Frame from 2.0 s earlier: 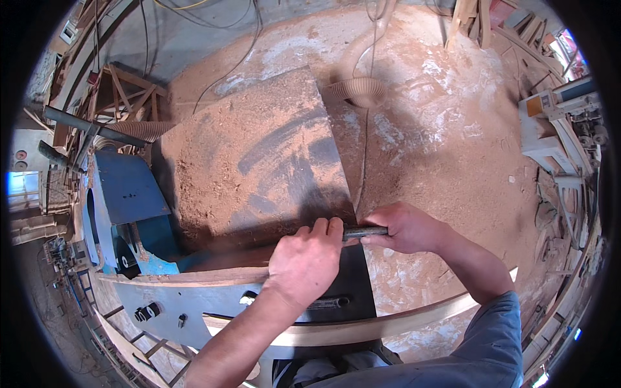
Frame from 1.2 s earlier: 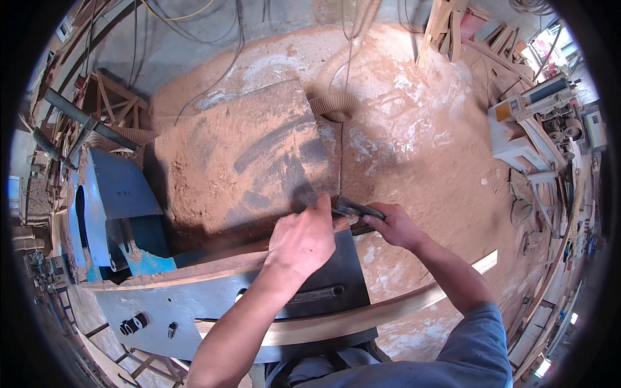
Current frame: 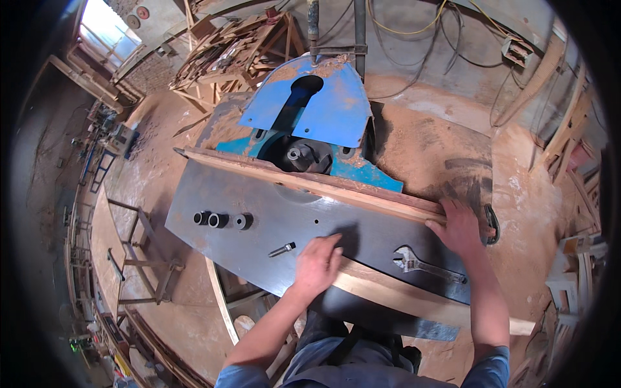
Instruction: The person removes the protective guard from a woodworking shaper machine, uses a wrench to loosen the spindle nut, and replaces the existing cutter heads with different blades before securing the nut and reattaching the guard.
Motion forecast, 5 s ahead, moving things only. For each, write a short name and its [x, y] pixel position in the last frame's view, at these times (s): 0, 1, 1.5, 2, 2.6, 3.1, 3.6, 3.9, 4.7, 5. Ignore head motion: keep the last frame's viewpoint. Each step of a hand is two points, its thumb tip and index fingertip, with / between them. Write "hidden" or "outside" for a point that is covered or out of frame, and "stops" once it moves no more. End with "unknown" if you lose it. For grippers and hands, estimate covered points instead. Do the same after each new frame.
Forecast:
four-wing cutter head with red ring: [301, 157] [301, 157] [306, 174] [305, 177] [302, 175] [305, 176] [311, 169] [273, 159] hidden hidden
left hand: [339, 251]/[338, 237] [285, 163]/[286, 160] [293, 172]/[296, 175] [295, 178]/[297, 179] [299, 179]/[297, 183] [297, 182]/[298, 185] [303, 181]/[303, 183] [195, 218]/[197, 209] [187, 196]/[191, 195] [208, 189]/[212, 189]
right hand: [433, 223]/[444, 203] [309, 174]/[317, 173] [325, 163]/[321, 174] [321, 163]/[323, 170] [316, 162]/[317, 165] [319, 160]/[324, 168] [321, 161]/[328, 165] [278, 189]/[279, 176] [184, 157]/[190, 145] [192, 156]/[198, 150]

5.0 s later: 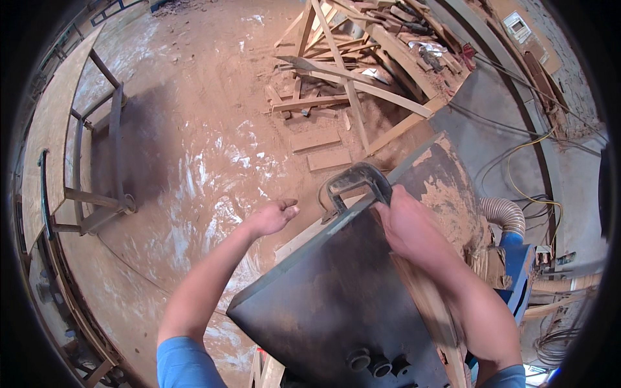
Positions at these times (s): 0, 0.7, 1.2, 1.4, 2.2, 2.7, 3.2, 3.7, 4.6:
black metal C-clamp: [359, 177] [361, 200] [359, 209] [353, 216] [317, 191] [321, 193] [332, 199] [336, 227] [362, 226]
left hand: [296, 212]/[291, 204] [345, 204]/[349, 210] [355, 220]/[359, 224] [350, 221]/[355, 224] [328, 218]/[332, 222] [331, 219]/[334, 224] [342, 218]/[345, 223] [354, 218]/[354, 221] [343, 222]/[353, 215]
right hand: [380, 208]/[395, 205] [380, 226]/[397, 212] [379, 227]/[392, 210] [377, 227]/[391, 213] [376, 219]/[385, 198] [372, 222]/[378, 210] [382, 221]/[382, 210] [387, 228]/[380, 205] [391, 191]/[400, 179]

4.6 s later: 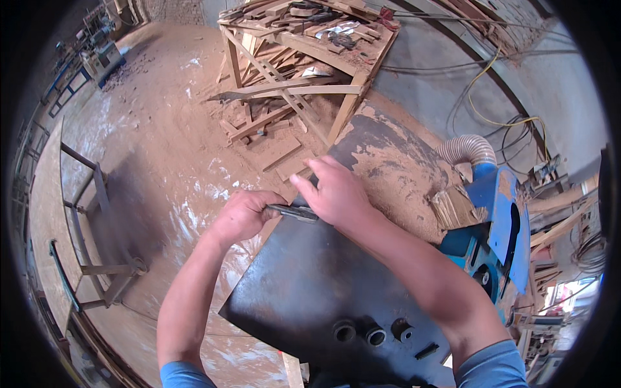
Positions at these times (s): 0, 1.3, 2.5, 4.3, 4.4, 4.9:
black metal C-clamp: [291, 211] [275, 230] stops
teal metal fence with wooden rail: [475, 267] [434, 292] [447, 304] [442, 361] stops
left hand: [279, 214]/[285, 205] [399, 291]/[423, 246] [443, 247]/[416, 255] [405, 363]/[392, 373] [403, 363]/[391, 374] [427, 298]/[416, 289]
right hand: [297, 175]/[310, 161] [473, 329]/[497, 303] [487, 302]/[485, 313] [470, 361]/[471, 368] [470, 362]/[470, 368] [495, 326]/[490, 329]

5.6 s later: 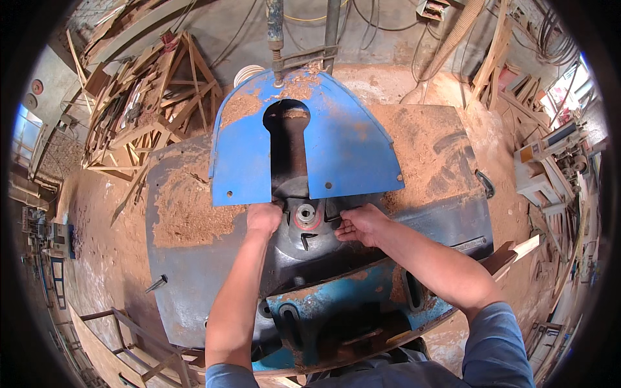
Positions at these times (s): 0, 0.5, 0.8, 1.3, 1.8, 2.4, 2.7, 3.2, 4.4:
teal metal fence with wooden rail: [354, 322] [354, 322] [354, 322] [354, 322] [354, 322] [354, 322] [354, 322] [354, 322] [450, 300]
four-wing cutter head with red ring: [307, 217] [307, 220] [309, 218] [309, 215] [313, 216] [314, 214] [306, 215] [325, 251] [522, 321]
left hand: [279, 202]/[274, 200] [282, 201]/[273, 198] [286, 219]/[280, 217] [285, 220]/[289, 227] [288, 229]/[291, 233] [288, 227]/[290, 232] [285, 233]/[284, 239] [281, 266]/[278, 272] [519, 285]/[516, 286]
right hand: [340, 211]/[339, 218] [337, 216]/[337, 220] [332, 191]/[331, 196] [333, 190]/[332, 187] [336, 186]/[334, 182] [337, 189]/[330, 192] [327, 185]/[323, 189] [336, 217]/[330, 234] [522, 333]/[519, 330]

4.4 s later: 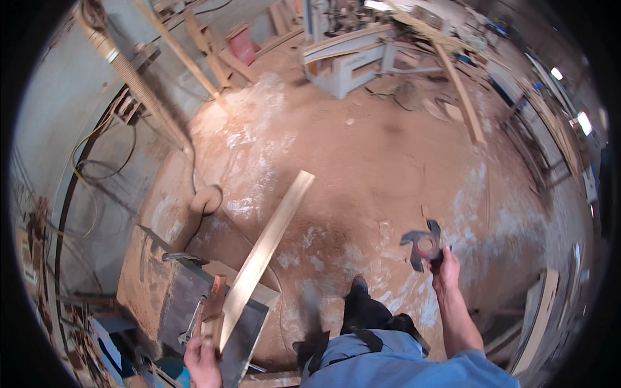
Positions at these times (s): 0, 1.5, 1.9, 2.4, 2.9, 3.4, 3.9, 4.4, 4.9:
teal metal fence with wooden rail: [184, 373] outside stops
four-wing cutter head with red ring: [425, 245] [290, 72] [224, 97] [158, 134] [113, 170] [102, 218] [84, 239] [71, 306] [81, 345]
left hand: [210, 338]/[213, 338] [258, 173]/[260, 184] [216, 164]/[218, 175] [148, 193]/[151, 201] [105, 245]/[110, 250] [101, 278]/[105, 282] [88, 310]/[90, 311] [112, 364]/[114, 362] [110, 361]/[111, 359]
right hand: [449, 246]/[440, 249] [294, 64]/[296, 69] [266, 86]/[275, 88] [168, 123]/[171, 124] [122, 160]/[125, 159] [110, 207]/[114, 206] [93, 229]/[94, 227] [77, 290]/[80, 291] [89, 334]/[92, 336]

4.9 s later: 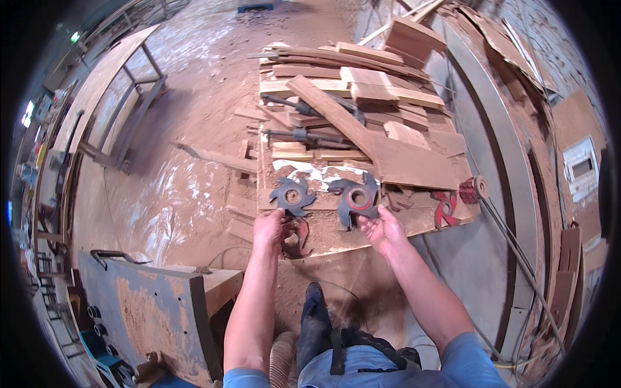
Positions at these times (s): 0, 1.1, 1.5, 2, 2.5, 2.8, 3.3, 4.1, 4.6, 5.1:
four-wing cutter head with red ring: [359, 199] [353, 283] hidden hidden hidden hidden hidden hidden hidden hidden
gray multi-tooth cutter head: [292, 196] outside outside outside hidden hidden hidden hidden hidden hidden
left hand: [280, 209]/[284, 214] outside outside outside outside unknown
right hand: [380, 205]/[368, 210] [393, 317]/[395, 319] [345, 334]/[350, 335] outside outside unknown

